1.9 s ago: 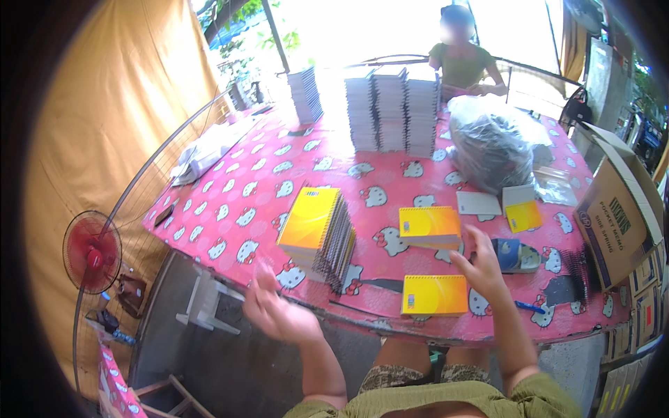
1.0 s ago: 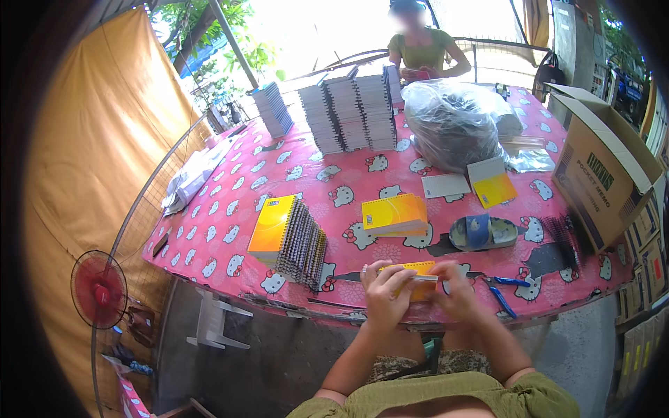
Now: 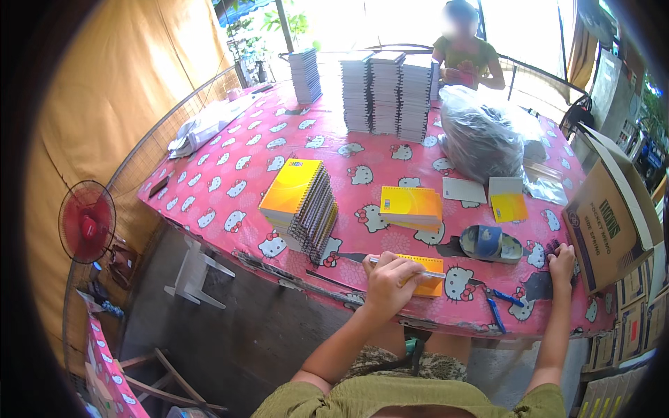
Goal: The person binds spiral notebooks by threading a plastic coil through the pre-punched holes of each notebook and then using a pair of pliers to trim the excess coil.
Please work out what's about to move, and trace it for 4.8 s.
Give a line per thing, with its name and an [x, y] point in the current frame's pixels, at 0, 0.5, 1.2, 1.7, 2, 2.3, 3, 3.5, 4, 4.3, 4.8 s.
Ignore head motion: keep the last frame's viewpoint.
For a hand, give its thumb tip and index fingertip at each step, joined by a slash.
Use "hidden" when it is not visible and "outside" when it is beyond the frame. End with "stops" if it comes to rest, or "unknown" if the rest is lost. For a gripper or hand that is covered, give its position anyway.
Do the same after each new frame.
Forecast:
blue slide sandal: [491, 245] [491, 245] [491, 245] [491, 245] [491, 245] [488, 242] [462, 254] [441, 240] [498, 246] stops
blue-handled pliers: [498, 304] [498, 304] [498, 304] [498, 304] [498, 304] [498, 304] [498, 304] [498, 304] [498, 304] [499, 297] [447, 303]
yellow pocket notebook: [415, 276] [417, 275] [415, 278] [419, 275] [417, 275] [417, 276] [429, 275] [417, 275] [425, 269] [419, 260] [423, 270]
black spiral coil: [555, 251] [474, 279] [452, 280] [453, 276] [451, 278] [465, 281] [450, 280] [439, 274] [435, 261] [437, 263] [436, 272]
left hand: [423, 276]/[420, 270] [432, 277]/[426, 268] [426, 279]/[422, 270] [427, 275]/[421, 264] [424, 278]/[420, 268] [423, 280]/[418, 270] [435, 275]/[430, 252] [400, 267]/[397, 251] [408, 269]/[403, 256] [424, 291]/[429, 286] [422, 292]/[423, 285]
right hand: [553, 257]/[558, 253] [485, 266]/[484, 261] [446, 282]/[447, 274] [442, 282]/[448, 266] [439, 274]/[446, 267] [497, 250]/[506, 228] [469, 269]/[466, 249] [456, 257]/[452, 241] [498, 274]/[515, 255] [484, 314]/[502, 294] [441, 321]/[453, 298]

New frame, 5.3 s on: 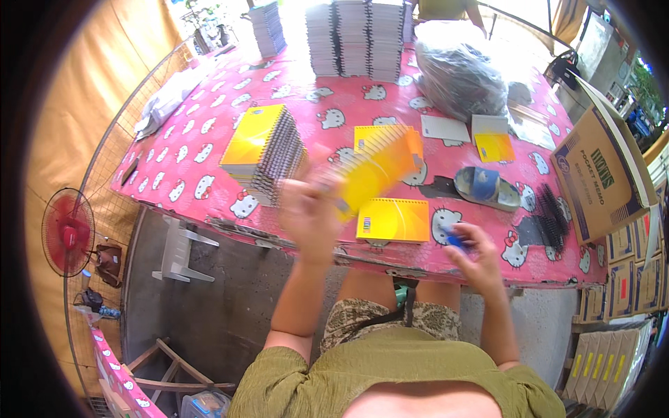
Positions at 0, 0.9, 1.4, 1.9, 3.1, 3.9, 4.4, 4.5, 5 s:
blue slide sandal: [487, 188] [487, 188] [487, 188] [487, 188] [487, 188] [487, 188] [487, 178] [484, 174] [466, 192]
blue-handled pliers: [453, 238] [494, 242] stops
yellow pocket notebook: [373, 167] [251, 132] stops
yellow pocket notebook: [394, 219] [421, 217] [414, 215] [413, 221] [422, 220] [421, 220] [425, 224] stops
black spiral coil: [368, 149] [233, 130] stops
black spiral coil: hidden hidden hidden [453, 219] [447, 225] [429, 226] [455, 239] [456, 238] [440, 225]
left hand: [334, 177]/[318, 188] [222, 171]/[198, 163] [378, 225]/[354, 185] [408, 220]/[405, 213] [419, 228]/[415, 215] [413, 231]/[413, 219] [410, 230]/[409, 213] [412, 230]/[410, 210] [408, 222]/[405, 193]
right hand: [449, 246]/[456, 228] [430, 221]/[446, 204] [417, 226]/[434, 214] [448, 227]/[454, 215] [446, 228]/[446, 218] [425, 228]/[434, 225] [495, 205]/[505, 189] [488, 201]/[494, 185] [459, 211]/[459, 195]

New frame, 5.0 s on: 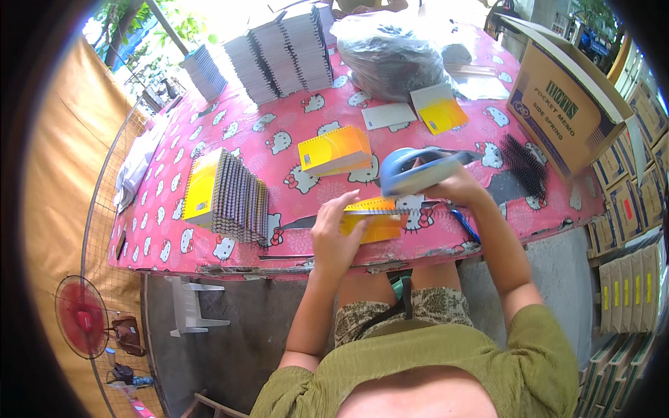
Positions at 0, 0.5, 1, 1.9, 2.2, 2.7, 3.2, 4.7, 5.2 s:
blue slide sandal: [418, 171] [376, 176] [439, 150] [442, 162] stops
yellow pocket notebook: [370, 219] [363, 220] [372, 212] [364, 239] [364, 235] [365, 235] [379, 243] [203, 180] [200, 180]
black spiral coil: [399, 212] [381, 209] [376, 201] [359, 225] [361, 222] [362, 222] [375, 231] [190, 179] hidden
left hand: [368, 218]/[354, 193] [335, 215]/[327, 201] [340, 215]/[334, 204] [359, 230]/[359, 217] [357, 230]/[352, 213] [367, 231]/[358, 213] [373, 237]/[369, 229] [167, 206]/[185, 195] [184, 263]/[183, 250]
right hand: [416, 192]/[412, 176] [388, 192]/[373, 175] [459, 167]/[464, 153] [363, 229]/[372, 214] [364, 224]/[368, 214] [366, 225]/[361, 220] [380, 233]/[378, 224] [216, 145]/[211, 141] [445, 118]/[454, 108]

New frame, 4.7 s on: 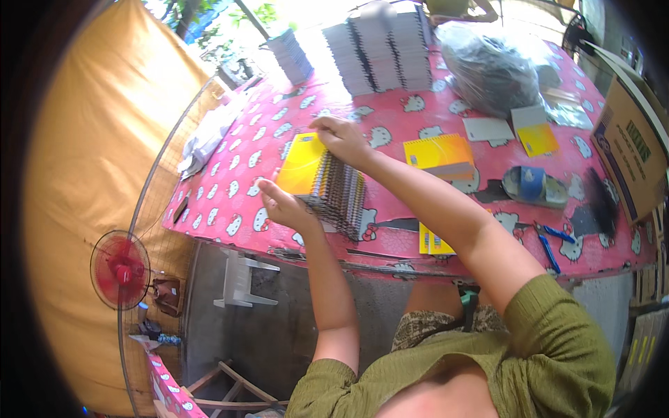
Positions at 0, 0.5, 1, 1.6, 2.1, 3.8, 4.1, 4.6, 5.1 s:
blue slide sandal: [534, 187] [534, 187] [534, 187] [534, 187] [534, 187] [527, 175] [518, 170] [533, 187] [521, 177]
yellow pocket notebook: [443, 238] [443, 238] [456, 227] [457, 223] [457, 225] [463, 223] [467, 227] [471, 224] [474, 223]
black spiral coil: hidden hidden [595, 182] [488, 265] [500, 220] [510, 226] [510, 227] [505, 226] [495, 220]
left hand: [256, 183]/[275, 175] [285, 251]/[285, 237] [465, 210]/[460, 202] [468, 226]/[465, 212] [469, 225]/[462, 213] [472, 228]/[464, 213] [475, 231]/[464, 218] [482, 228]/[469, 218] [475, 226]/[466, 210]
right hand: [317, 130]/[311, 124] [543, 144]/[551, 135] [593, 187]/[597, 186] [477, 274]/[477, 224] [499, 223]/[498, 215] [546, 195]/[550, 177] [540, 191]/[542, 173] [518, 206]/[514, 188] [524, 194]/[522, 177]

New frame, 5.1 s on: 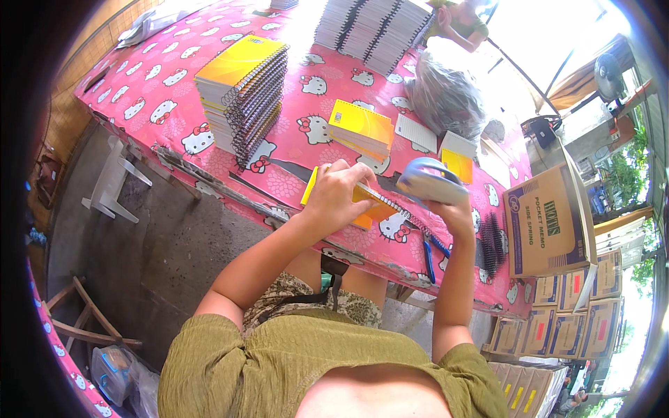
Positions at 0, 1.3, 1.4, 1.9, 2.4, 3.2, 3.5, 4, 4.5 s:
blue-handled pliers: [431, 248] [431, 248] [431, 248] [385, 228] [412, 222] [422, 240] stops
yellow pocket notebook: [368, 202] [366, 193] [362, 180] [364, 179] [334, 97] [239, 56] stops
yellow pocket notebook: [340, 202] [340, 202] [340, 202] [340, 202] [340, 202] [340, 202] [340, 200] [361, 196] [363, 197]
black spiral coil: [393, 206] [369, 186] [374, 169] [382, 179] [329, 66] hidden hidden hidden hidden
black spiral coil: hidden hidden hidden hidden hidden [494, 225] [458, 212] [401, 205] [399, 209]
left hand: [370, 203]/[369, 184] [343, 180]/[341, 169] [354, 173]/[345, 164] [363, 199]/[357, 198] [289, 92]/[261, 108] [211, 48]/[200, 33] [354, 186]/[352, 176] [371, 199]/[373, 193] [376, 202]/[373, 195]
right hand: [428, 198]/[433, 184] [445, 211]/[454, 196] [442, 220]/[456, 204] [378, 239]/[391, 218] [400, 227]/[405, 211] [487, 226]/[492, 225] [452, 211]/[454, 202] [401, 210]/[404, 196] [393, 214]/[397, 203]

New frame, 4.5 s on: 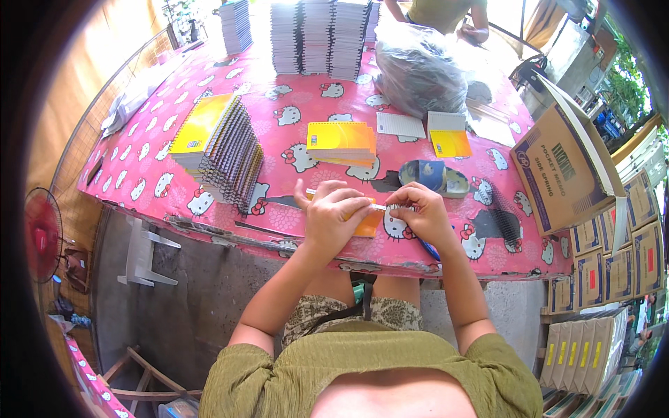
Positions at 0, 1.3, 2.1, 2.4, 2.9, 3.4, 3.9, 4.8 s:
blue slide sandal: [434, 179] [454, 175] [369, 175] [360, 172] [410, 183] stops
blue-handled pliers: [429, 247] [429, 247] [429, 247] [429, 247] [406, 230] [364, 239] [370, 240] [417, 233]
yellow pocket notebook: [353, 209] [349, 213] [343, 209] [349, 208] [329, 187] [344, 202] [341, 202] [197, 131]
black spiral coil: [395, 208] [397, 218] [363, 204] [363, 201] [348, 184] [357, 202] [355, 196] hidden
left hand: [370, 209]/[365, 203] [378, 220]/[355, 205] [334, 201]/[322, 180] [321, 201]/[316, 181] [339, 209]/[332, 205] [350, 224]/[343, 218] [346, 221]/[341, 216] [226, 97]/[237, 92]
right hand: [392, 215]/[392, 203] [434, 191]/[432, 172] [387, 194]/[380, 178] [388, 184]/[379, 163] [418, 244]/[432, 219] [377, 252]/[383, 226] [380, 250]/[384, 229] [487, 200]/[496, 193]

